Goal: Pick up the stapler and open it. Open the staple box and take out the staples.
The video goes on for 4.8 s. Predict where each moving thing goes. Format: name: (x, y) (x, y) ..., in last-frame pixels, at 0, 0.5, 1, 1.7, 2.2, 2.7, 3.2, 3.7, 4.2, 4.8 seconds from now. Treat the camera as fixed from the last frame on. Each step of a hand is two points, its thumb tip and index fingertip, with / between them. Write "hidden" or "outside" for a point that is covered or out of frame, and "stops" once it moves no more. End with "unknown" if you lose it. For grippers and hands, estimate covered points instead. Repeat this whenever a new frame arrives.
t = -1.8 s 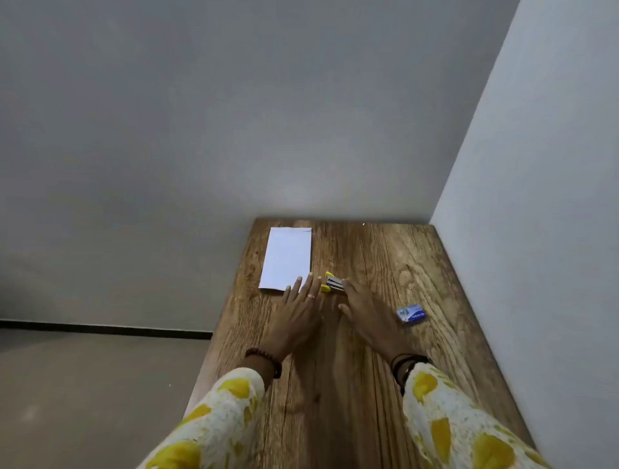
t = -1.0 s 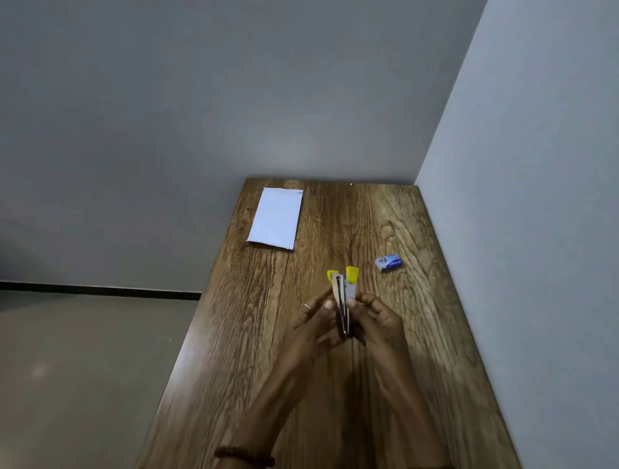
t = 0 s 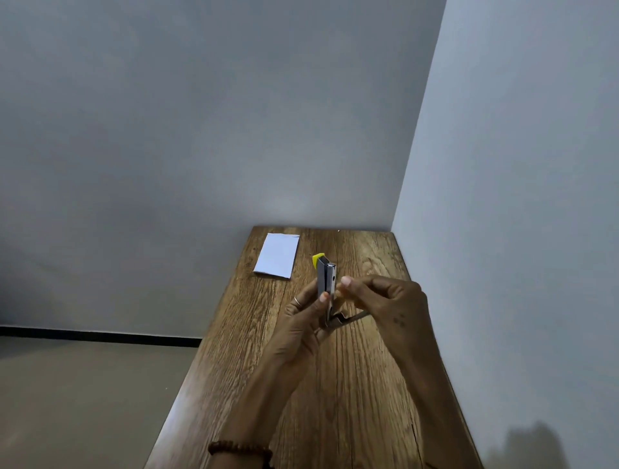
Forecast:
metal stapler with yellow tips: (330, 293) (344, 329) (324, 303) (350, 307) (360, 309) (358, 309) (342, 303) (347, 357) (336, 359) (320, 352)
left hand: (330, 303)/(337, 282) (350, 308)/(356, 283) (314, 274)/(323, 266) (344, 312)/(355, 294) (359, 314)/(365, 293) (362, 312)/(367, 293) (334, 316)/(322, 287) (345, 327)/(375, 338) (335, 329)/(358, 335) (323, 333)/(331, 345)
right hand: (341, 280)/(341, 283) (345, 270)/(349, 264) (320, 352)/(334, 317) (348, 284)/(361, 264) (361, 278)/(363, 275) (359, 281)/(373, 282) (381, 287)/(391, 280) (358, 292)/(352, 286) (353, 315)/(352, 299) (327, 336)/(332, 328)

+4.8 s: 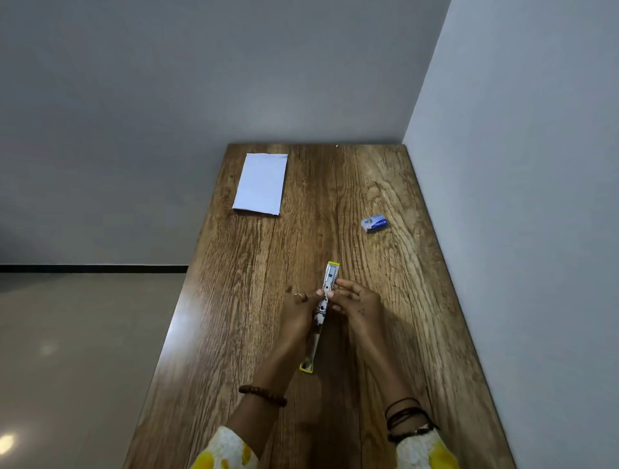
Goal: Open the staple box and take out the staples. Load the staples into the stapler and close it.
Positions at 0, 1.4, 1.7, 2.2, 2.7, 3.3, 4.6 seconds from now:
metal stapler with yellow tips: (320, 315) (332, 307) (332, 307) (332, 307) (332, 307) (332, 307) (325, 310)
small blue staple box: (374, 223) (371, 258) (364, 294) (360, 366) (383, 386) (372, 371) (369, 364)
left hand: (322, 290)/(332, 302) (353, 253)/(359, 244) (352, 285)/(366, 280) (353, 364)/(363, 331) (367, 372)/(388, 370) (380, 381)/(375, 356) (312, 285)/(329, 292)
right hand: (327, 292)/(333, 280) (360, 265)/(376, 248) (354, 315)/(366, 274) (361, 390)/(359, 359) (402, 341)/(396, 343) (393, 349)/(390, 358) (320, 303)/(330, 297)

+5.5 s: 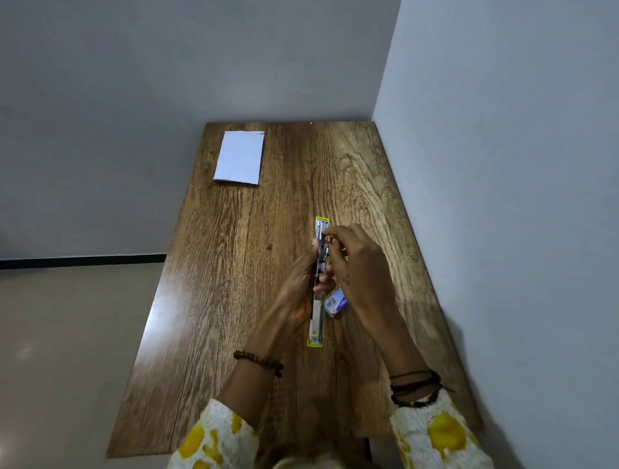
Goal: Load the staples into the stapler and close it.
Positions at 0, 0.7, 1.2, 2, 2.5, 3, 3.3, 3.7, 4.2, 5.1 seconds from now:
metal stapler with yellow tips: (319, 278) (325, 292) (321, 294) (310, 301) (308, 318) (307, 326) (306, 329) (305, 331) (312, 323) (310, 311)
left hand: (317, 239)/(338, 249) (332, 253)/(348, 260) (337, 258)/(343, 265) (329, 270)/(338, 267) (326, 293)/(331, 283) (324, 307)/(336, 281) (326, 311)/(338, 289) (319, 313)/(333, 293) (325, 309)/(334, 276) (324, 302)/(335, 270)
right hand: (332, 239)/(323, 229) (346, 254)/(338, 256) (348, 244)/(335, 228) (332, 257)/(325, 252) (322, 277)/(318, 276) (324, 294)/(322, 289) (325, 295)/(324, 293) (325, 290)/(320, 287) (322, 290)/(322, 277) (327, 285)/(331, 286)

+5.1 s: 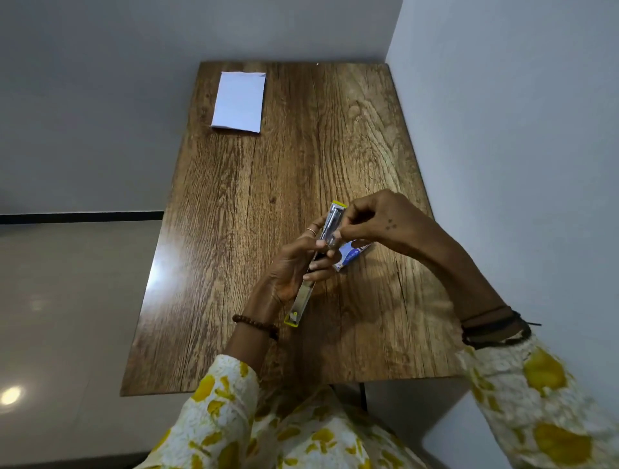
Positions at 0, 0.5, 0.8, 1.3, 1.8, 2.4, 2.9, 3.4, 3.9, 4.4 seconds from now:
metal stapler with yellow tips: (316, 263) (301, 256) (313, 258) (328, 268) stops
short piece of staples: (333, 243) (352, 221) (360, 212) stops
longer strip of staples: hidden hidden hidden hidden hidden hidden (366, 236) (369, 226) (369, 223) (347, 232)
left hand: (334, 251)/(343, 221) (314, 235)/(317, 223) (329, 238)/(333, 224) (340, 248)/(348, 237) (348, 249)/(352, 236) (344, 247)/(349, 235) (338, 249)/(348, 237) (340, 249)/(349, 237) (346, 246)/(354, 235) (341, 246)/(351, 230)
right hand: (336, 235)/(341, 236) (360, 211)/(358, 213) (368, 216)/(364, 212) (367, 235)/(366, 233) (369, 231)/(368, 229) (365, 234)/(366, 234) (370, 230)/(373, 231) (372, 224)/(373, 218) (369, 222)/(368, 213) (347, 227)/(352, 227)

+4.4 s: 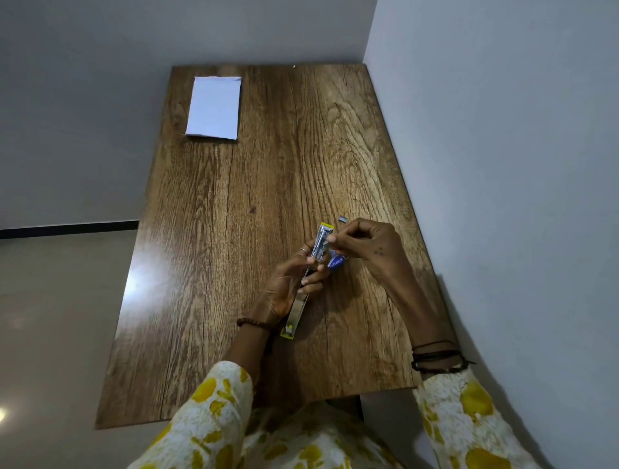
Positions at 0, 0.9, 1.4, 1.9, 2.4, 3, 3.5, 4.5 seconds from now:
metal stapler with yellow tips: (308, 279) (306, 281) (301, 282) (296, 280) (300, 284) (298, 293) (292, 295) (286, 293)
longer strip of staples: (328, 244) (318, 255) (318, 254) (307, 252) (309, 256) (310, 259) hidden hidden
left hand: (322, 260)/(333, 241) (319, 264)/(334, 244) (314, 264)/(327, 244) (310, 263)/(323, 239) (318, 270)/(331, 237) (313, 273)/(326, 251) (307, 273)/(322, 252) (304, 270)/(320, 251)
right hand: (328, 239)/(334, 239) (323, 246)/(317, 241) (324, 244)/(318, 240) (314, 243)/(308, 238) (314, 253)/(308, 243) (327, 237)/(318, 234) (322, 256)/(312, 252) (330, 239)/(313, 232)

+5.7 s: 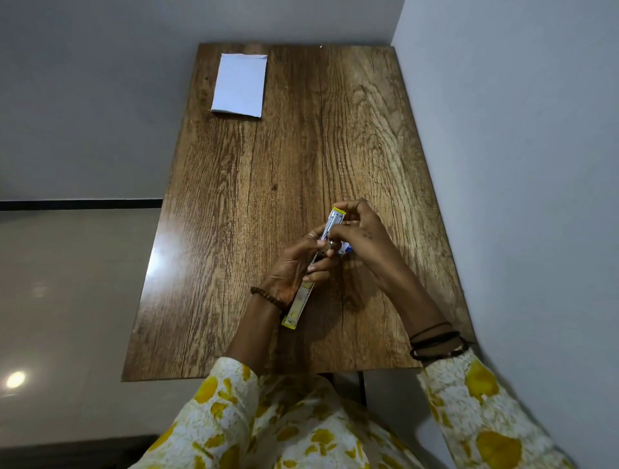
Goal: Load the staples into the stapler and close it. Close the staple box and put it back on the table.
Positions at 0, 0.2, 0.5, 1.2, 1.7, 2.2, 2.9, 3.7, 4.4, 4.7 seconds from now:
metal stapler with yellow tips: (313, 267) (311, 266) (312, 265) (315, 261) (318, 254) (308, 249) (347, 206) (335, 199) (297, 201) (295, 208)
left hand: (332, 247)/(344, 229) (327, 239)/(341, 228) (329, 237)/(338, 231) (318, 219)/(347, 225) (321, 216)/(339, 227) (311, 224)/(325, 222) (331, 229)/(339, 205) (331, 217)/(328, 202) (296, 191)/(289, 170) (293, 192)/(287, 177)
right hand: (330, 227)/(332, 206) (329, 223)/(326, 203) (320, 237)/(328, 203) (334, 216)/(331, 195) (333, 227)/(329, 199) (306, 283)/(302, 213) (330, 227)/(345, 188) (324, 217)/(330, 185) (309, 182)/(310, 158) (306, 186)/(313, 177)

